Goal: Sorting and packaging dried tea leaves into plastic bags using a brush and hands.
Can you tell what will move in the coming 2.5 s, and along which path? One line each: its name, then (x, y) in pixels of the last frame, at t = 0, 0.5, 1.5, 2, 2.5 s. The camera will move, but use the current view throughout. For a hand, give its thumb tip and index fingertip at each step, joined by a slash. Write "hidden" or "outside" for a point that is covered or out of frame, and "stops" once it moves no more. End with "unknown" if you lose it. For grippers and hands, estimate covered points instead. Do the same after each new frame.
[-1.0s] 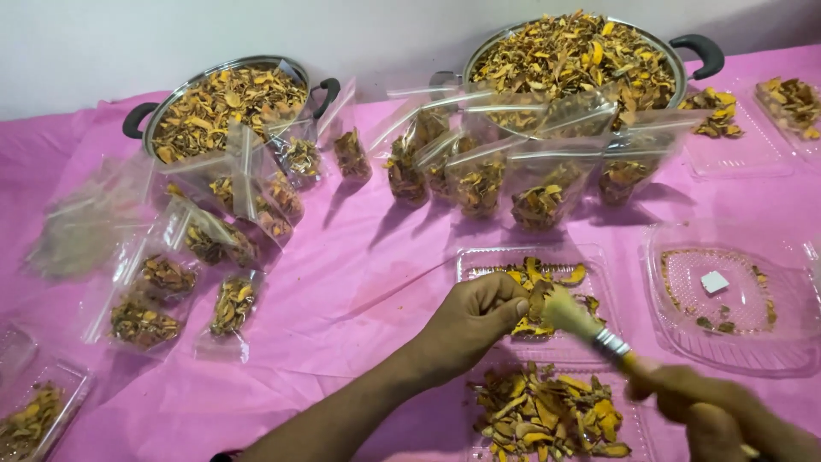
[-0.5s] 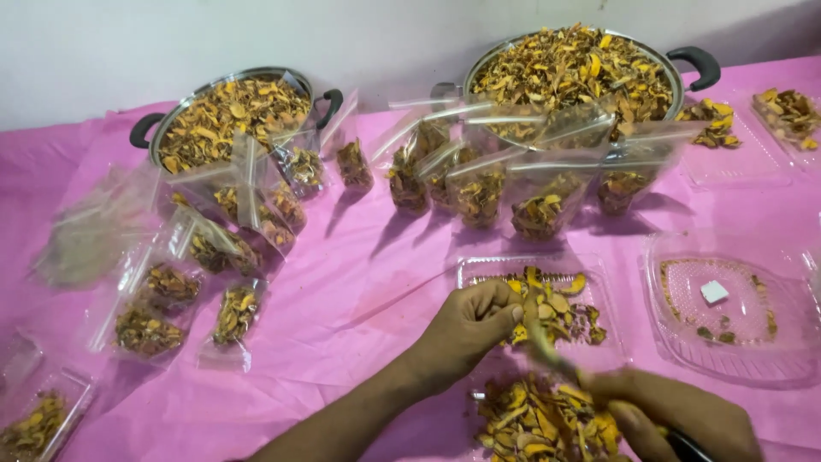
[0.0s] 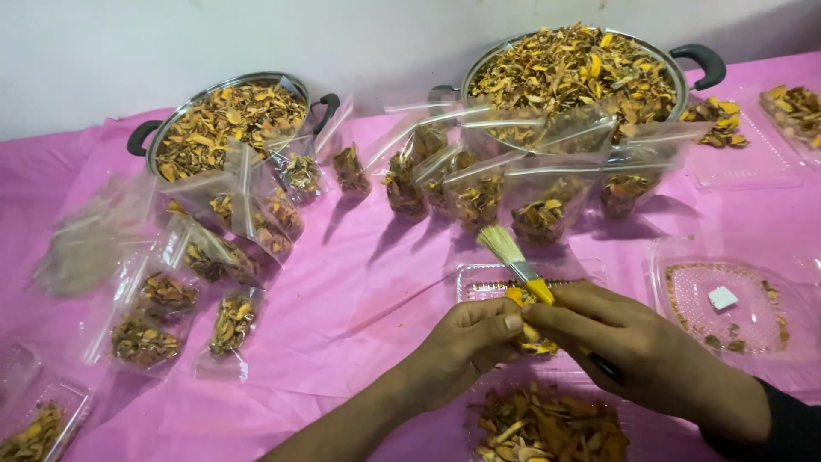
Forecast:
yellow-handled paintbrush: (543, 294) (569, 311) (610, 335) (573, 307) (724, 257)
small dried yellow-brown slice: (527, 321) (535, 322) (508, 298) hidden hidden
left hand: (519, 321)/(510, 338) (528, 329)/(527, 338) (502, 297)/(504, 307) (545, 342)/(556, 335) (501, 336)/(507, 313)
right hand: (556, 340)/(532, 315) (557, 325)/(550, 318) (627, 366)/(594, 325) (557, 344)/(552, 319) (685, 282)/(689, 275)

